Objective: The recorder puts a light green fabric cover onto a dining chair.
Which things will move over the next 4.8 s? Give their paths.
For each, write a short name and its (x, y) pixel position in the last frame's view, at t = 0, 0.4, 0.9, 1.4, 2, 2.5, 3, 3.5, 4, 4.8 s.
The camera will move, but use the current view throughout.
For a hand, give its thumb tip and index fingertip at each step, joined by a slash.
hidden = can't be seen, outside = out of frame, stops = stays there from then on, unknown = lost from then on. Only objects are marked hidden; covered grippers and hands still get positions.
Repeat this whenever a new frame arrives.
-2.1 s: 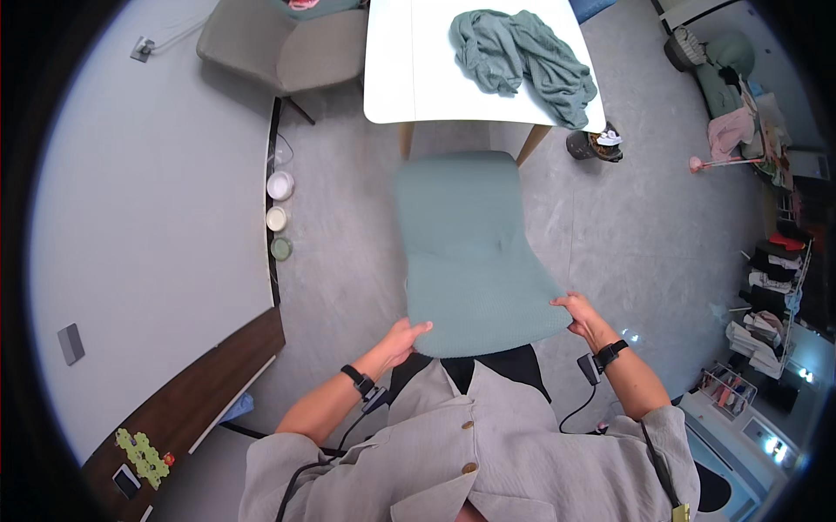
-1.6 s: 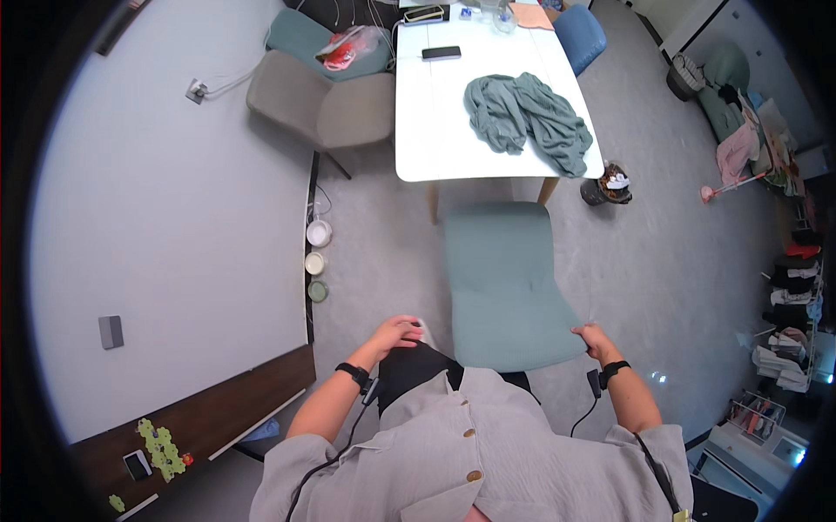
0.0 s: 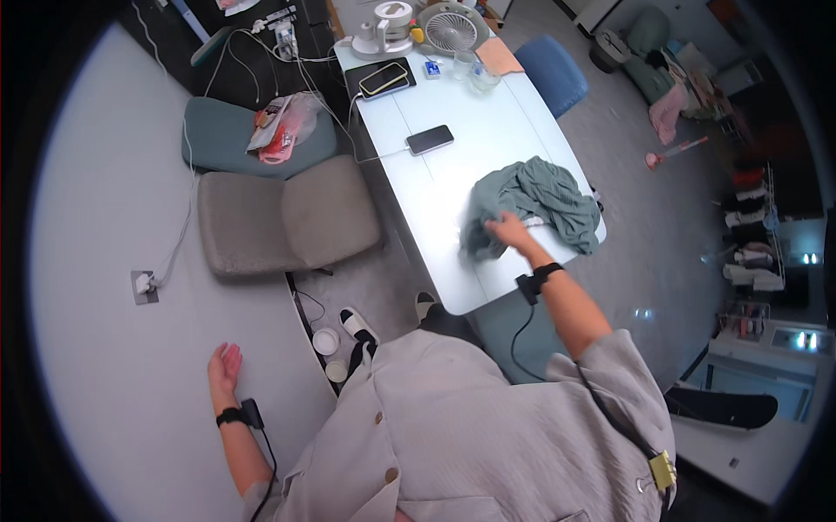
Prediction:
gray upholstered dining chair: (287, 219) (282, 219) (285, 230) (314, 273) (334, 304) (355, 303) (366, 329) (350, 462) stops
light green fabric chair cover: (503, 209) (561, 266) (494, 331) (510, 361) (457, 372) (461, 351) (449, 398) (425, 459) (333, 412) (302, 389)
left hand: (219, 349)/(225, 346) (220, 246)/(223, 254) (240, 255)/(240, 263) (299, 294)/(304, 298) (380, 317)/(392, 317) (414, 308)/(429, 310) (426, 349)/(432, 359) (414, 412)/(429, 368) (292, 419)/(294, 394) (300, 390)/(303, 365)
right hand: (483, 225)/(488, 221) (627, 240)/(617, 231) (600, 302)/(592, 294) (571, 331)/(561, 319) (521, 351)/(511, 334) (521, 344)/(512, 328) (509, 391)/(499, 376) (471, 428)/(458, 408) (508, 120)/(468, 38) (164, 327)/(162, 245)

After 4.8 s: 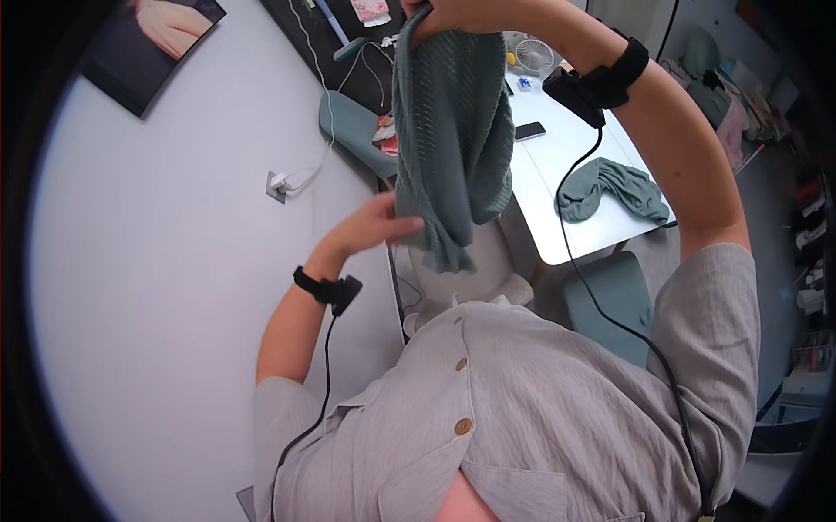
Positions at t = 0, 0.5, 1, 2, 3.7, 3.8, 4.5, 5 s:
light green fabric chair cover: (451, 137) (457, 183) (403, 191) (439, 233) (524, 181) (523, 186) (483, 217) (488, 309)
left hand: (419, 227)/(426, 214) (417, 154)/(434, 137) (349, 163)/(370, 143) (417, 236)/(432, 242) (496, 267)/(506, 241) (517, 285)/(528, 258) (589, 285)/(595, 249) (455, 371)/(455, 371)
right hand: (410, 40)/(424, 20) (448, 74)/(462, 59) (466, 291)/(458, 269) (444, 185)/(434, 197) (546, 48)/(531, 59) (538, 47)/(519, 59) (444, 125)/(441, 145) (479, 370)/(491, 367)

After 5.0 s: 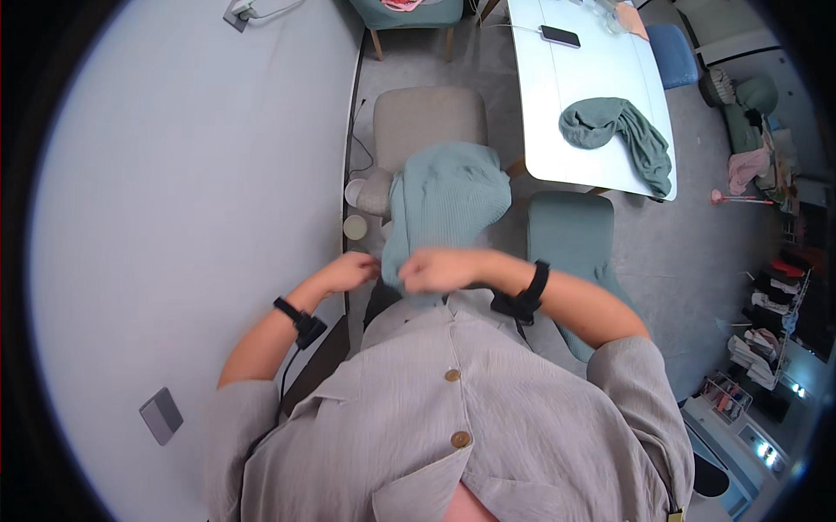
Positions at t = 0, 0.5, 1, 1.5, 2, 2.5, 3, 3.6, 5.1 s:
light green fabric chair cover: (441, 209) (446, 182) (453, 189) (434, 198) (429, 198) (426, 196) (425, 202) (422, 202) (403, 218)
left hand: (380, 271)/(380, 271) (389, 180)/(382, 182) (410, 169)/(418, 172) (360, 209)/(371, 213) (354, 208)/(360, 206) (340, 208)/(353, 203) (341, 218)/(349, 218) (354, 158)/(358, 165) (353, 171)/(352, 178)
right hand: (411, 289)/(427, 289) (501, 186)/(495, 187) (517, 183)/(514, 182) (510, 212)/(497, 215) (503, 208)/(505, 218) (520, 200)/(510, 200) (520, 202)/(513, 202) (505, 173)/(503, 177) (478, 189)/(479, 191)

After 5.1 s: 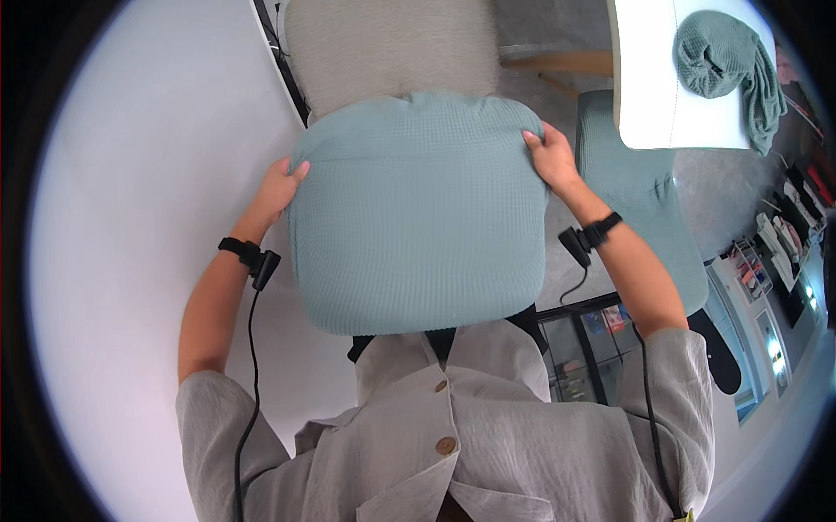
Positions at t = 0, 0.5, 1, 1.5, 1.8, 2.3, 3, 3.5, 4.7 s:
light green fabric chair cover: (418, 215) (413, 210) (413, 212) (417, 213) (415, 206) (415, 204) (422, 213) (416, 198) (413, 264)
left hand: (308, 163)/(311, 163) (311, 118)/(313, 123) (310, 183)/(319, 181) (311, 130)/(320, 134) (320, 165)/(342, 172) (306, 146)/(323, 160) (302, 124)/(307, 131) (307, 187)/(324, 206) (314, 150)/(291, 124)
right hand: (522, 133)/(521, 128) (502, 80)/(504, 75) (508, 157)/(499, 157) (491, 100)/(493, 100) (509, 148)/(494, 156) (508, 125)/(489, 134) (507, 104)/(507, 110) (523, 138)/(518, 153) (477, 121)/(509, 93)

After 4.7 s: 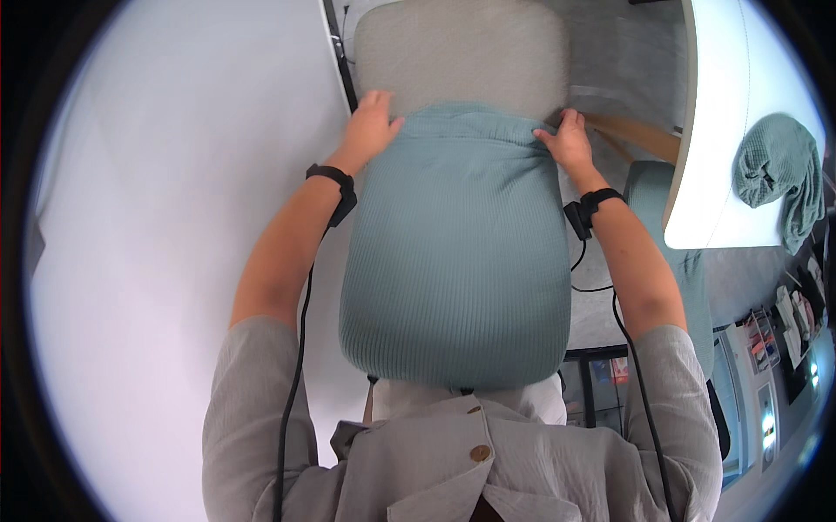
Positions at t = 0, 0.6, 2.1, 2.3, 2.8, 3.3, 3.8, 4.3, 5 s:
light green fabric chair cover: (460, 235) (442, 214) (443, 166) (443, 168) (447, 173) (450, 179) (452, 188) (452, 185) (456, 166)
left hand: (400, 116)/(384, 90) (383, 83)/(386, 94) (356, 20)/(357, 28) (345, 30)/(355, 36) (338, 63)/(349, 66) (354, 154)/(366, 158) (378, 151)/(384, 156) (385, 135)/(390, 142) (374, 139)/(360, 153)
right hand: (538, 127)/(568, 110) (511, 121)/(510, 117) (550, 21)/(540, 22) (558, 34)/(547, 37) (557, 71)/(551, 68) (554, 151)/(540, 152) (531, 159)/(529, 155) (532, 134)/(530, 139) (531, 160)/(546, 170)

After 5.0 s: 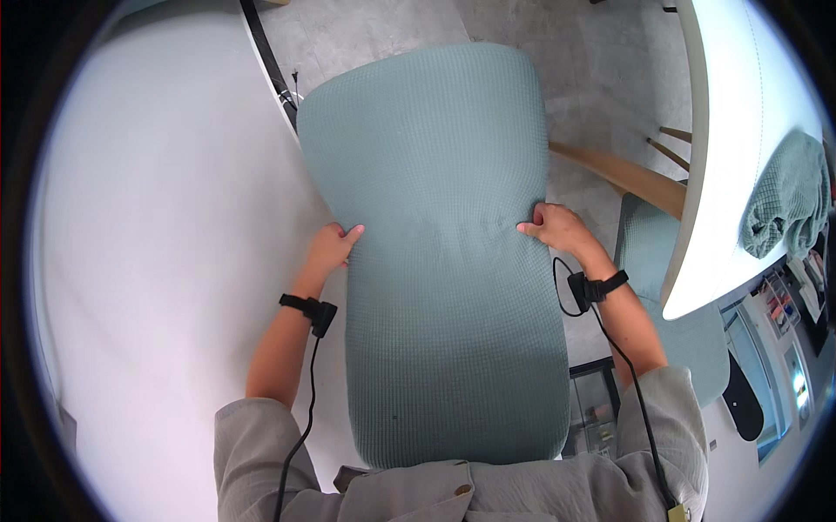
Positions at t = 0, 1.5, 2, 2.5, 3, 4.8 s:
left hand: (358, 226)/(348, 240) (405, 228)/(403, 203) (401, 207)/(403, 206) (409, 222)/(402, 222) (368, 219)/(350, 208) (303, 113)/(301, 119)
right hand: (523, 222)/(540, 225) (521, 196)/(516, 181) (495, 158)/(494, 145) (488, 173)/(486, 172) (537, 180)/(550, 167) (530, 147)/(548, 152)

